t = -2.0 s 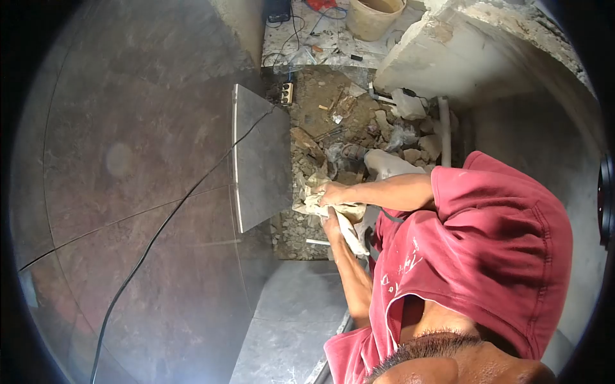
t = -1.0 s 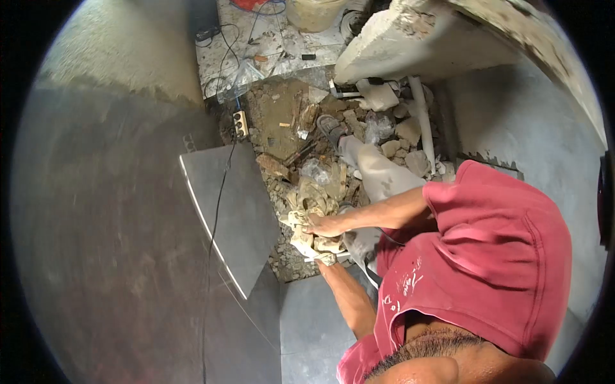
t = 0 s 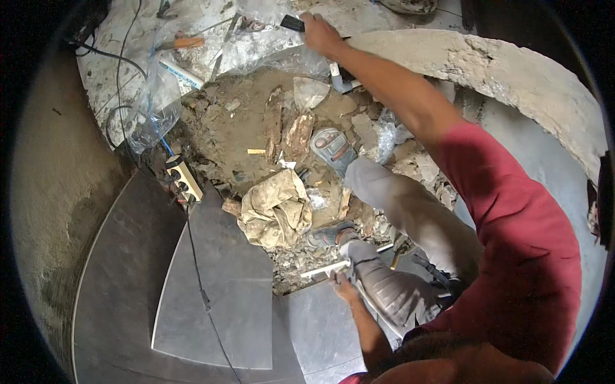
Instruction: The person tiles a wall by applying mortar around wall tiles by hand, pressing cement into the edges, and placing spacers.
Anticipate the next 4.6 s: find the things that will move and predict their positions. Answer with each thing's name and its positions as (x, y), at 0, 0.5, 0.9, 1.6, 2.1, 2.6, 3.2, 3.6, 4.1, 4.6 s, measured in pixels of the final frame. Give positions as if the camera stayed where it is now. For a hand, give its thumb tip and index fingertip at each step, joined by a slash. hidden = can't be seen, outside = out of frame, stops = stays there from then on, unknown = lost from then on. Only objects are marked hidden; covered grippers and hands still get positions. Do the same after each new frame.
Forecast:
small black scraper: (294, 23) (366, 162) (447, 275) (433, 280) (439, 258) (442, 261) (457, 253) (466, 237) (458, 238) (448, 261)
left hand: (340, 272)/(335, 270) (345, 290)/(336, 280) (305, 339)/(299, 333) (334, 325)/(323, 318) (453, 251)/(445, 242) (494, 211)/(490, 200) (510, 165)/(504, 157) (549, 143)/(547, 131) (572, 138)/(570, 132) (574, 143)/(571, 142)
right hand: (302, 31)/(305, 18) (371, 174)/(368, 169) (448, 276)/(449, 269) (433, 284)/(431, 280) (441, 261)/(438, 258) (447, 262)/(441, 261) (461, 255)/(457, 255) (470, 238)/(465, 237) (462, 240)/(457, 239) (453, 261)/(447, 261)

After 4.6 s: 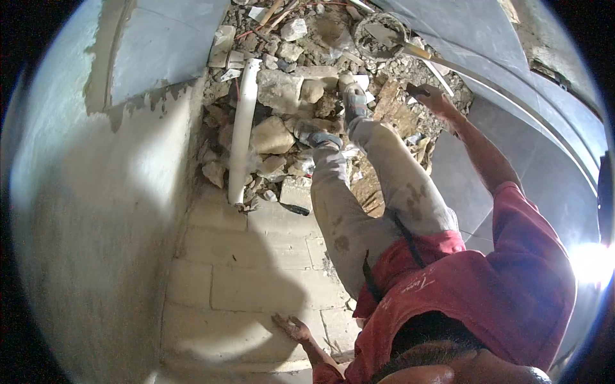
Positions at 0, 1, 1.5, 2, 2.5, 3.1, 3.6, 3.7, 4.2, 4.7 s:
small black scraper: (417, 91) (381, 40) (378, 37) (377, 40) (377, 42) (379, 38) (373, 38) (372, 37) (367, 37) (378, 36)
left hand: (289, 317)/(277, 315) (308, 193)/(286, 199) (268, 41)/(258, 37) (276, 49)/(258, 36) (273, 83)/(251, 68) (280, 75)/(257, 58) (283, 71)/(264, 51) (284, 69)/(266, 50) (285, 63)/(270, 48) (274, 62)/(258, 48)
right hand: (417, 96)/(417, 91) (386, 46)/(381, 38) (381, 40)/(378, 35) (381, 44)/(380, 39) (380, 42)/(379, 39) (383, 38)/(381, 34) (377, 40)/(375, 36) (375, 39)/(373, 36) (369, 43)/(366, 40) (377, 39)/(376, 36)

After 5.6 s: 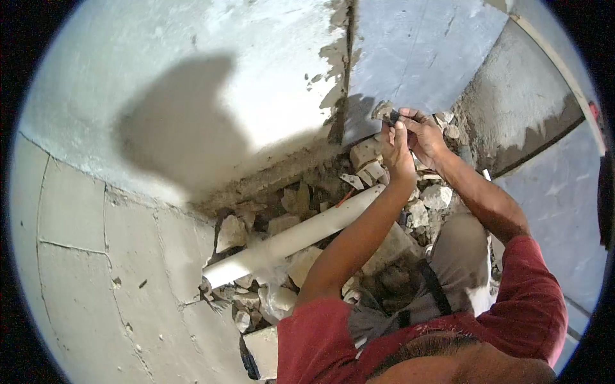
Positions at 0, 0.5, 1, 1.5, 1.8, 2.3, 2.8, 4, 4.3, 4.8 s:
small black scraper: (391, 116) (369, 118) (357, 116) (339, 80) (356, 49) (370, 37) (364, 38) (354, 45) (356, 32) (348, 62)
left hand: (397, 124)/(395, 117) (374, 119)/(367, 116) (358, 118)/(351, 109) (347, 76)/(336, 80) (375, 37)/(337, 59) (389, 32)/(349, 38) (378, 43)/(352, 32) (366, 38)/(340, 39) (370, 34)/(345, 31) (362, 63)/(345, 61)
right hand: (405, 118)/(402, 112) (385, 118)/(381, 111) (447, 217)/(439, 212) (464, 163)/(457, 158) (463, 155)/(454, 150) (457, 136)/(450, 136) (462, 127)/(455, 127) (451, 131)/(443, 128) stops

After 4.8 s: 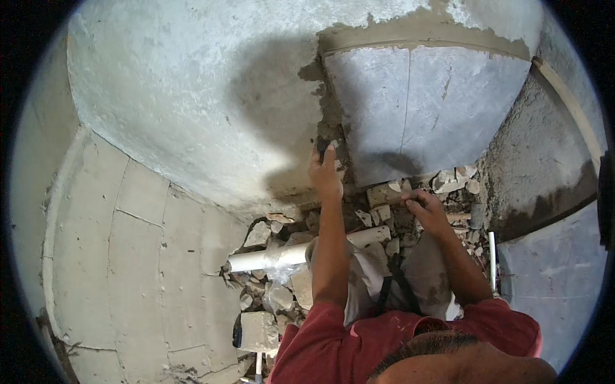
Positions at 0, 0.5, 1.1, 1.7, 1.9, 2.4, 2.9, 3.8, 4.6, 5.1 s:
small black scraper: (323, 145) (333, 133) (333, 126) (337, 150) (351, 142) (338, 154) (350, 172) (347, 161) (328, 150) (330, 156)
left hand: (330, 148)/(325, 141) (339, 139)/(330, 127) (340, 131)/(327, 124) (340, 152)/(331, 153) (358, 139)/(343, 141) (345, 154)/(340, 149) (352, 176)/(351, 171) (363, 238)/(358, 226) (342, 252)/(340, 247) (333, 249)/(336, 246)
right hand: (409, 202)/(406, 197) (408, 202)/(405, 198) (402, 201)/(398, 197) (401, 201)/(399, 197) (402, 201)/(399, 197) (397, 202)/(395, 200) (362, 174)/(362, 172) (353, 171)/(344, 160) (339, 157)/(334, 154) (344, 162)/(344, 158)

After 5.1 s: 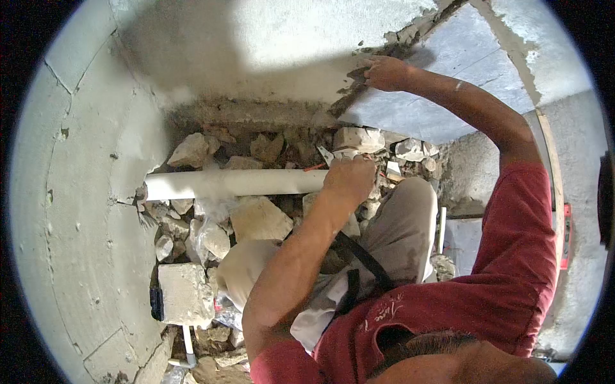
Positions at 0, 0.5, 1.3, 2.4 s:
small black scraper: (361, 71) (370, 47) outside (478, 281)
left hand: (365, 175)/(363, 173) (364, 172)/(362, 170) (360, 174)/(357, 168) (352, 169)/(344, 152)
right hand: (377, 84)/(377, 80) (381, 68)/(380, 65) (443, 2)/outside (480, 283)/(479, 281)

